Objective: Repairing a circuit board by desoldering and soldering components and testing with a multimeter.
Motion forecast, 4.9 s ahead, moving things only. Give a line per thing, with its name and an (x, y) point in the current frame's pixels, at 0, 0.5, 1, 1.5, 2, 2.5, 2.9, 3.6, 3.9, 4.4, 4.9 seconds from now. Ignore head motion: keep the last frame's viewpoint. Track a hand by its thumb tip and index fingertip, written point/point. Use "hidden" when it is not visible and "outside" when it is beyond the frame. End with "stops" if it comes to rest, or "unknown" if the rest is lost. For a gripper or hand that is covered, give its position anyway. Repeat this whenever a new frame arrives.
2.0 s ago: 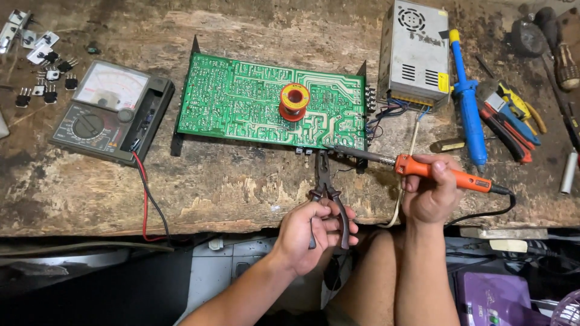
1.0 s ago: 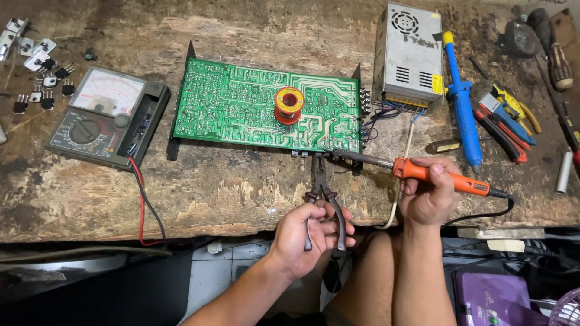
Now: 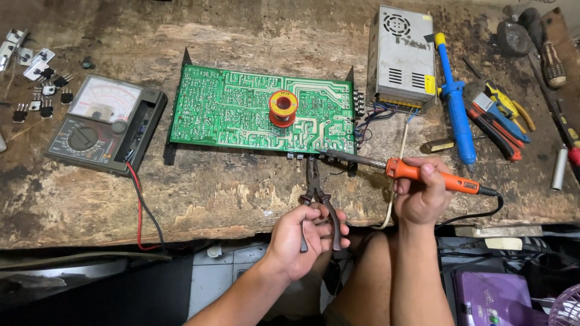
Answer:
orange soldering iron: (401, 169) (402, 173) (413, 183) (504, 171) (535, 148) (404, 258) (315, 277) (265, 307) (372, 258) (374, 242) (361, 216)
dark-handled needle-nose pliers: (315, 198) (314, 202) (291, 238) (214, 202) (205, 189) stops
blue desoldering pump: (455, 100) (455, 100) (455, 100) (455, 100) (499, 94) (217, 214) (262, 309) (258, 323) (109, 217) (169, 131) (251, 57)
small three-legged transistor: hidden (309, 161) (292, 173) stops
left hand: (318, 214)/(326, 217) (316, 219)/(326, 222) (291, 256)/(313, 256) (223, 222)/(201, 212) (252, 227)/(247, 221) (245, 228)/(249, 221) outside/(251, 301) outside/(279, 305) (117, 230)/(142, 210) (128, 86)/(145, 88) (230, 43)/(249, 27)
right hand: (428, 167)/(408, 166) (431, 171)/(410, 169) (444, 185)/(424, 181) (517, 193)/(510, 174) (483, 155)/(510, 145) (368, 310)/(392, 284) outside/(326, 299) outside/(271, 323) outside/(379, 280) (395, 307)/(391, 247) (375, 247)/(377, 224)

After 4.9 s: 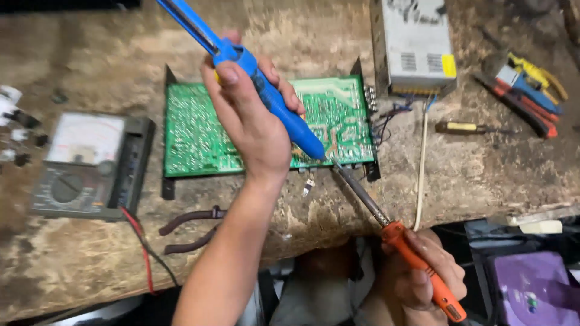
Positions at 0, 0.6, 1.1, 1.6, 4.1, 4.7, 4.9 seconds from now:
orange soldering iron: (396, 235) (375, 219) (379, 220) (385, 217) hidden hidden outside
blue desoldering pump: (246, 72) (253, 83) (263, 86) (272, 89) (479, 85) stops
red multimeter probe with lead: (145, 258) (145, 258) (145, 258) (145, 258) (165, 270) outside outside
black multimeter probe with lead: (159, 260) (159, 260) (159, 260) (159, 260) (181, 266) outside outside
left hand: (223, 72)/(241, 41) (218, 91)/(246, 46) (238, 93)/(260, 50) (265, 92)/(278, 67) (194, 307)/(160, 304) outside outside

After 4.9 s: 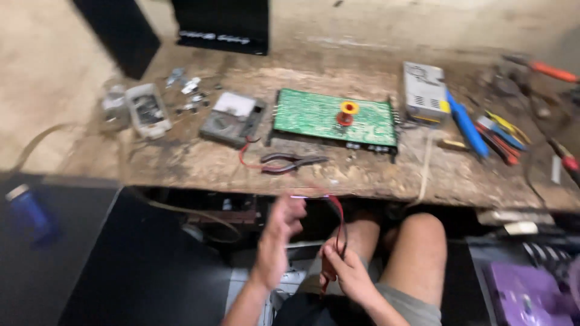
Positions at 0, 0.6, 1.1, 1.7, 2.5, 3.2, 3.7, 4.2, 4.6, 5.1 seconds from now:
red multimeter probe with lead: (338, 237) (253, 270) (341, 140) (333, 158) (335, 153) stops
black multimeter probe with lead: (343, 240) (413, 187) (374, 161) stops
left hand: (282, 228)/(293, 199) (274, 252)/(269, 254) (355, 134)/(358, 129) (349, 145)/(352, 139) (350, 142)/(353, 136) stops
right hand: (326, 248)/(321, 258) (399, 184)/(402, 190) (368, 152)/(368, 148) (363, 145)/(363, 146) (365, 143)/(364, 144) (362, 145)/(362, 145) (363, 151)/(361, 149) (363, 148)/(362, 147) stops

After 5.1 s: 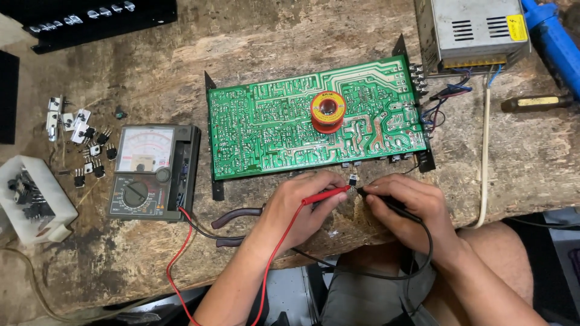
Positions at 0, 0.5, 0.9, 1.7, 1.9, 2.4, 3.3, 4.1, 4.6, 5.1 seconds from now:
red multimeter probe with lead: (325, 195) (324, 195) (325, 195) (319, 195) (320, 196) (323, 194) (311, 199) (322, 200) (319, 203) (307, 240)
black multimeter probe with lead: (390, 203) (381, 203) (387, 206) (376, 207) (376, 206) (386, 203) (366, 207) (378, 202) (373, 208) (412, 271)
left hand: (343, 195)/(345, 186) (344, 196)/(343, 186) (342, 195)/(344, 186) (341, 196)/(338, 189) (341, 196)/(339, 190) (339, 196)/(342, 187) (338, 198)/(335, 190) (341, 200)/(342, 191) (342, 202)/(341, 193) (342, 235)/(342, 221)
right hand: (366, 195)/(366, 196) (366, 198)/(364, 194) (365, 194)/(366, 196) (368, 198)/(365, 193) (369, 198)/(365, 194) (366, 192)/(365, 193) (366, 195)/(363, 191) (366, 189)/(366, 191) (367, 194)/(365, 191) (379, 229)/(377, 220)

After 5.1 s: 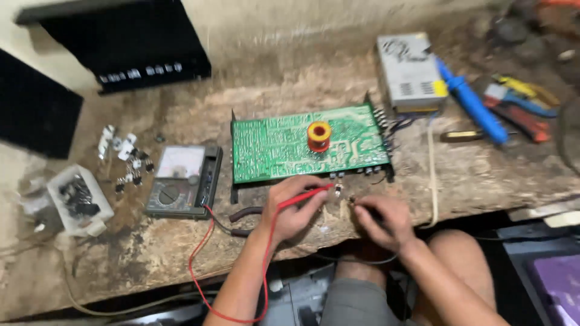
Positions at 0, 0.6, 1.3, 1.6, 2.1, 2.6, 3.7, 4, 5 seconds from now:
orange soldering iron: (551, 2) (551, 2) (551, 2) (551, 2) (551, 2) (551, 2) (513, 80) (497, 124) (470, 216)
blue desoldering pump: (467, 97) (467, 97) (467, 97) (467, 97) (467, 97) (467, 97) (467, 97) (467, 97) (363, 187)
red multimeter probe with lead: (304, 196) outside (220, 250) stops
black multimeter probe with lead: (370, 210) (238, 247) stops
left hand: (327, 195)/(327, 187) (312, 314)/(309, 310) (309, 318)/(297, 306) (310, 325)/(299, 317) (303, 318)/(294, 304) (328, 235)/(319, 247) (333, 218)/(325, 232) (354, 205)/(347, 202) (419, 225)/(402, 200)
right hand: (355, 213)/(354, 208) (345, 211)/(336, 197) (343, 199)/(346, 189) (283, 228)/(287, 220) (184, 256)/(181, 244) (521, 30)/(512, 38) (502, 100)/(501, 92) (511, 146)/(506, 128) (447, 250)/(481, 230)

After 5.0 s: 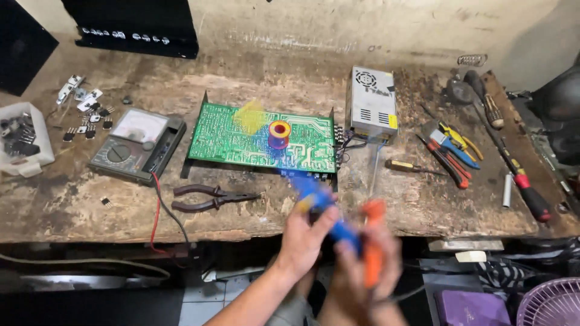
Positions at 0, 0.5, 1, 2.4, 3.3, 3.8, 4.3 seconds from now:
orange soldering iron: (374, 215) (300, 248) (367, 200) (332, 207) (333, 200) (394, 204) (326, 208)
blue desoldering pump: (310, 190) (290, 315) (299, 272) (291, 117) (303, 134) (337, 299) (329, 293)
left hand: (332, 212)/(327, 194) (277, 310)/(279, 299) (276, 281)/(291, 254) (272, 98)/(284, 85) (304, 121)/(300, 101) (305, 294)/(313, 276) (316, 301)/(321, 255)
right hand: (352, 240)/(378, 225) (326, 294)/(308, 274) (373, 210)/(371, 220) (341, 229)/(345, 222) (342, 225)/(344, 214) (421, 237)/(407, 215) (353, 247)/(347, 217)

